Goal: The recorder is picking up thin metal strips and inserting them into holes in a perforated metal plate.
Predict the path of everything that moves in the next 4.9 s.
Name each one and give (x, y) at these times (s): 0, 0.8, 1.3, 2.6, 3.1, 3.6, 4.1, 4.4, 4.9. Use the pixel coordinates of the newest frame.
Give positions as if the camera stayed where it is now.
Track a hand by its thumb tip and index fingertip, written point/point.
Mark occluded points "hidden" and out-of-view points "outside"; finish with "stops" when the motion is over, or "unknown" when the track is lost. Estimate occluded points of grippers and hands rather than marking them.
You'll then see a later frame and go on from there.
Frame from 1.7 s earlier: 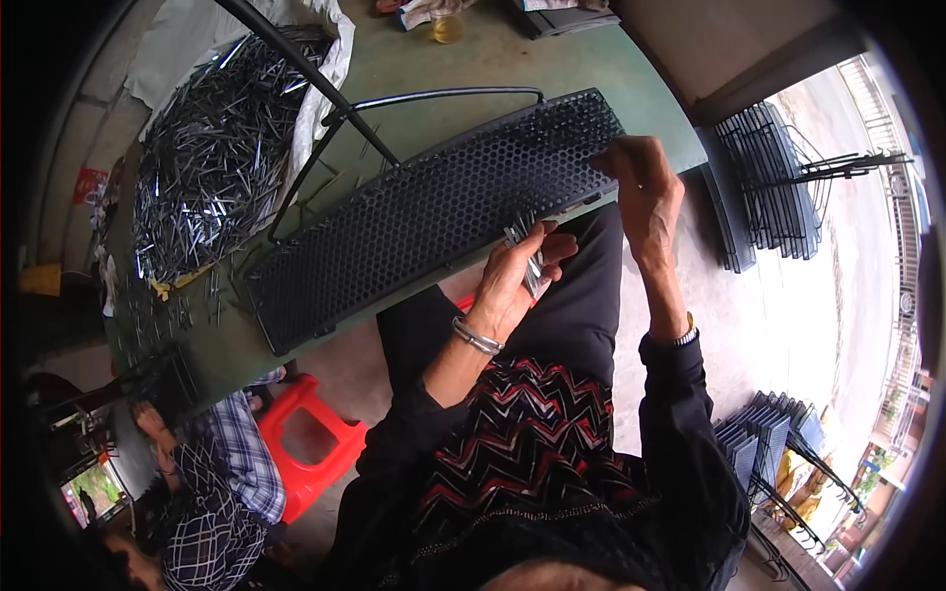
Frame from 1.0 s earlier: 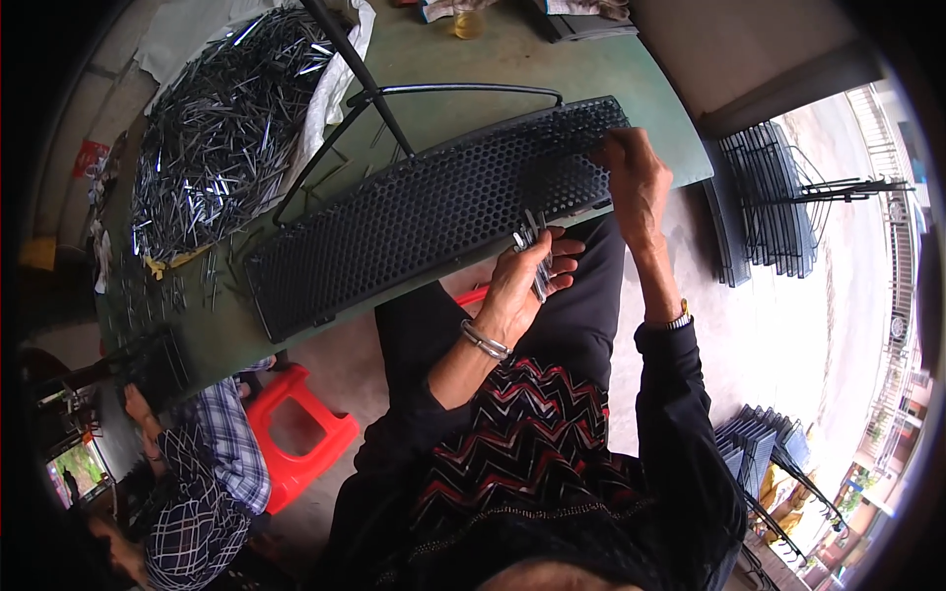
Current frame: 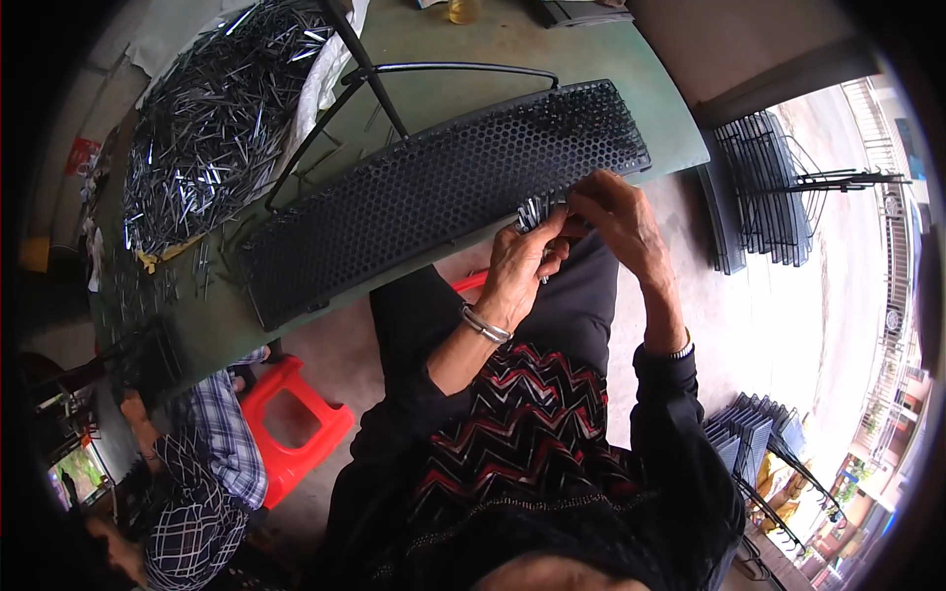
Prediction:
bundle of thin metal strips: (535, 217) (542, 212) (543, 214) (552, 232) (553, 229) (556, 220) (557, 218) (540, 234) (549, 218)
left hand: (562, 211)/(574, 220) (560, 210)/(574, 216) (564, 211)/(579, 215) (576, 217)/(587, 224) (574, 218)/(582, 223) (580, 205)/(589, 214) (577, 192)/(583, 205) (548, 205)/(556, 216) (569, 208)/(585, 223)
right hand: (578, 198)/(577, 196) (620, 120)/(620, 117) (603, 136)/(606, 126) (645, 143)/(645, 141) (623, 143)/(627, 139) (627, 149)/(631, 138) (610, 213)/(610, 197) (664, 169)/(666, 159) (636, 150)/(635, 140)

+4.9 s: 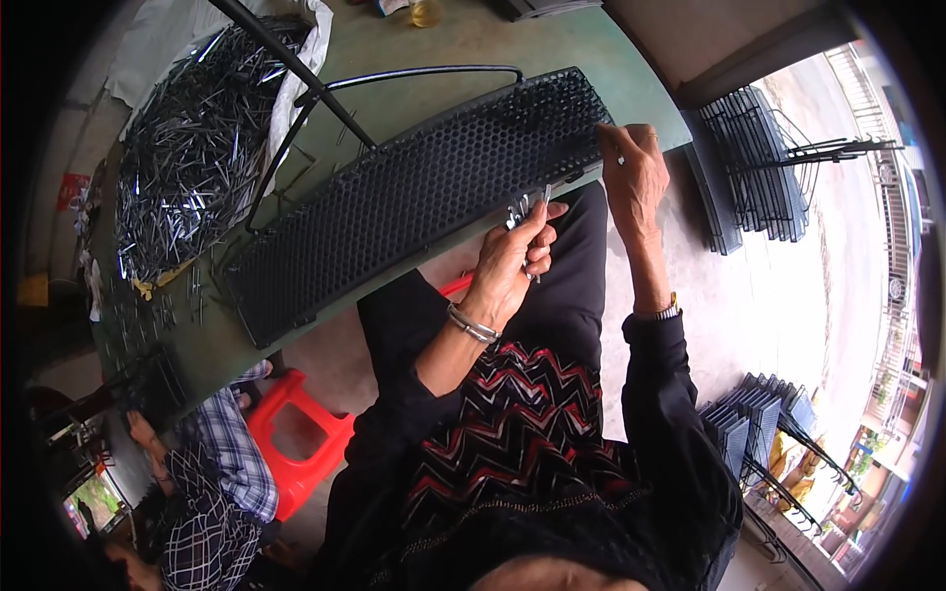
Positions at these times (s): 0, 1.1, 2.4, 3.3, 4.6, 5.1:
right hand: (610, 136)/(607, 125) (608, 122)/(606, 118) (585, 122)/(584, 113) (582, 126)/(582, 112) (622, 126)/(617, 122) (621, 125)/(618, 120)

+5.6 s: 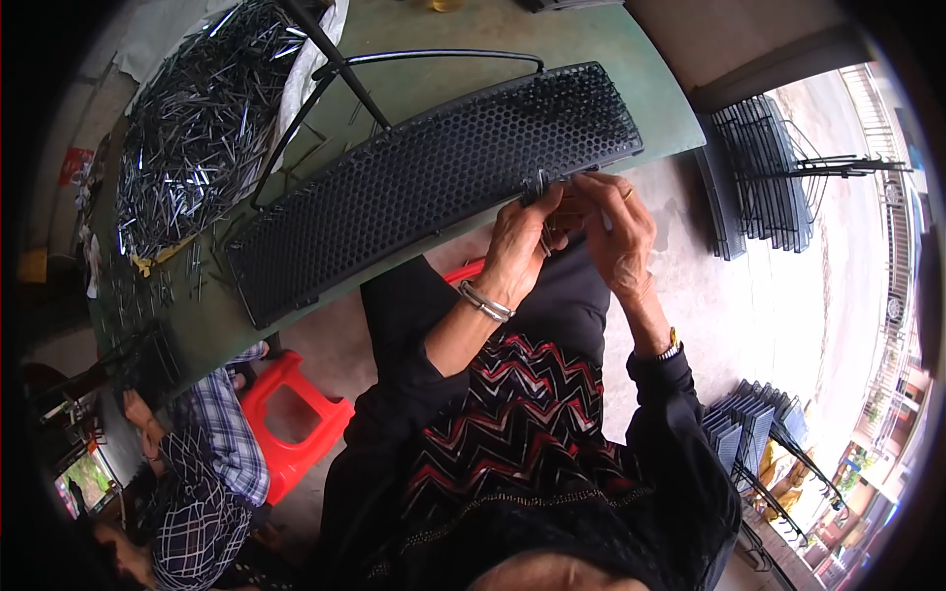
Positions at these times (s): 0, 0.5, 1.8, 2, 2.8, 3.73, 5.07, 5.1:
bundle of thin metal strips: (538, 195) (546, 198) (536, 223) (536, 218) (538, 211) (540, 221) (553, 220) (552, 219)
left hand: (556, 183)/(568, 191) (575, 200)/(580, 209) (548, 199)/(567, 199) (548, 199)/(567, 199) (558, 202)/(569, 207) (557, 210)/(568, 213) (573, 212)/(588, 219) (574, 212)/(589, 219)
right hand: (594, 189)/(587, 174) (609, 180)/(603, 176) (640, 136)/(637, 129) (641, 133)/(637, 127) (612, 140)/(613, 123) (635, 143)/(636, 138) (646, 143)/(646, 138) (645, 144)/(645, 138)

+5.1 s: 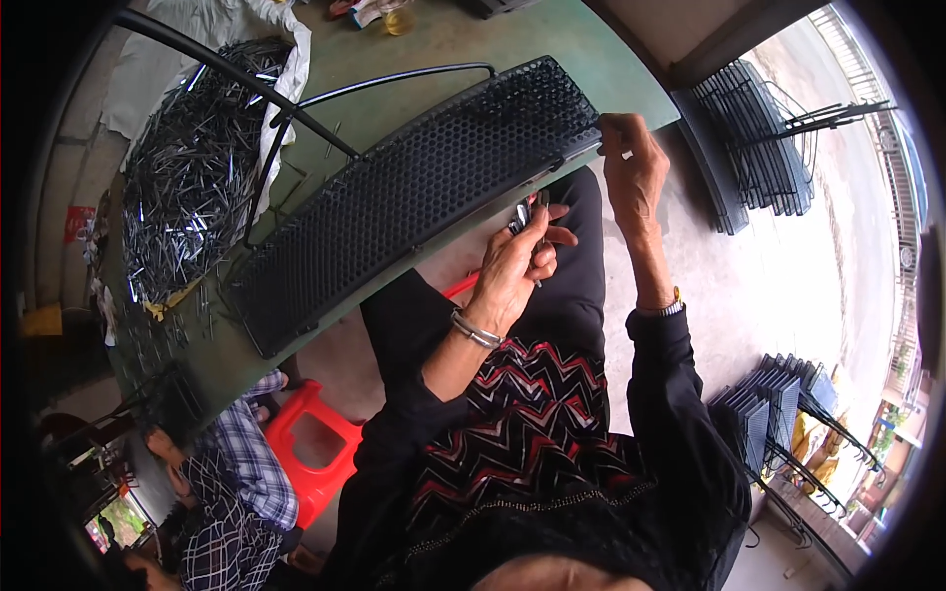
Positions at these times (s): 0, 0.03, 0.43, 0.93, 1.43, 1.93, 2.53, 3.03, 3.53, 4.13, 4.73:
bundle of thin metal strips: (526, 219) (526, 219) (526, 216) (523, 217) (519, 211) (503, 221) (496, 218) (494, 216) (495, 203) (498, 205) (505, 209)
left hand: (544, 208)/(563, 213) (545, 208)/(564, 212) (544, 207)/(565, 211) (543, 207)/(555, 213) (545, 203)/(560, 214) (508, 192)/(525, 196) (498, 194)/(518, 203) (495, 199)/(516, 201) (506, 198)/(525, 199) (515, 200)/(532, 202) (527, 203)/(530, 216)
right hand: (609, 126)/(609, 121) (608, 126)/(607, 120) (593, 130)/(592, 125) (553, 197)/(550, 196) (551, 192)/(549, 191) (575, 104)/(574, 101) (571, 107)/(571, 102) (557, 114)/(554, 106) (553, 113)/(552, 105) (557, 121)/(558, 109) (535, 190)/(537, 193)

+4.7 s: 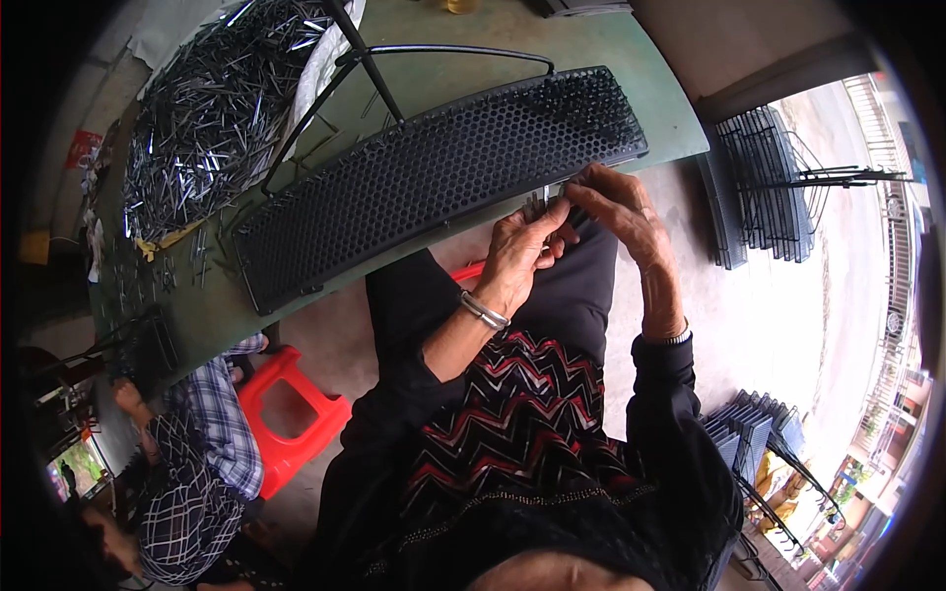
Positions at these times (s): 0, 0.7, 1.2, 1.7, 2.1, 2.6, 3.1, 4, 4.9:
bundle of thin metal strips: (541, 202) (530, 209) (528, 206) (535, 201) (548, 202) (557, 211) (543, 211) (530, 223) (532, 204)
left hand: (564, 201)/(563, 214) (535, 189)/(552, 200) (544, 195)/(559, 205) (543, 190)/(562, 208) (559, 197)/(576, 213) (577, 211)/(581, 222) (568, 201)/(584, 223) (538, 199)/(559, 207) (545, 196)/(567, 204)
right hand: (576, 190)/(575, 194) (646, 141)/(643, 136) (635, 136)/(633, 135) (620, 138)/(619, 130) (620, 137)/(622, 127) (588, 203)/(583, 199) (643, 164)/(640, 158) (610, 117)/(606, 110) (589, 119)/(590, 110)

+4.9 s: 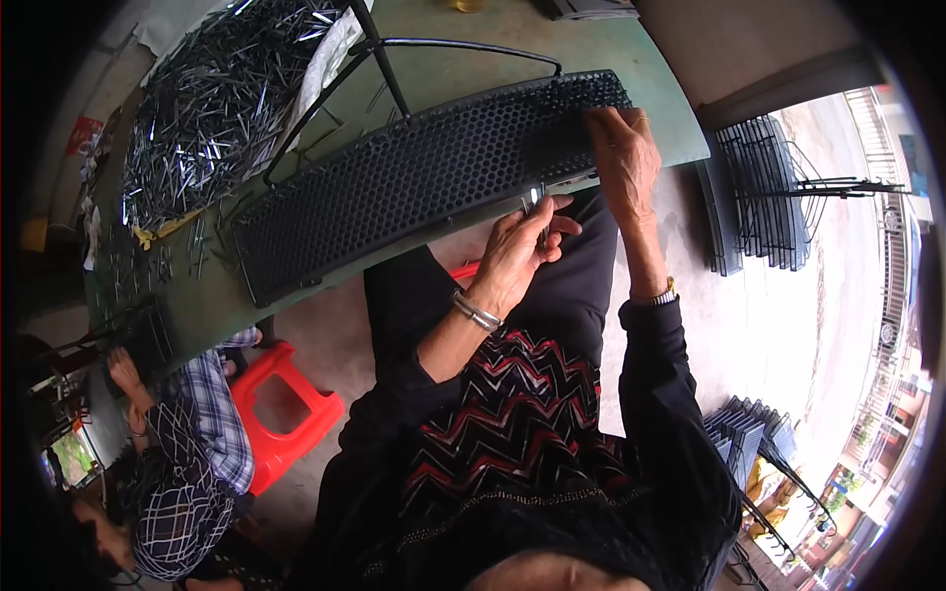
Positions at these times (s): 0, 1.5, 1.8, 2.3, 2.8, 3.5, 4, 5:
bundle of thin metal strips: (535, 204) (540, 209) (545, 211) (549, 210) (550, 208) (554, 210) stops
left hand: (548, 196)/(569, 205) (558, 203)/(574, 217) (567, 209)/(583, 219) (568, 203)/(583, 219) (563, 199)/(583, 214) (570, 207)/(587, 221) (575, 209)/(594, 233) (533, 180)/(562, 176)
right hand: (593, 121)/(595, 112) (571, 193)/(573, 197) (576, 198)/(575, 201) (632, 132)/(629, 128) (617, 132)/(615, 126) (602, 129)/(603, 115) (608, 179)/(604, 175) (578, 224)/(580, 205)

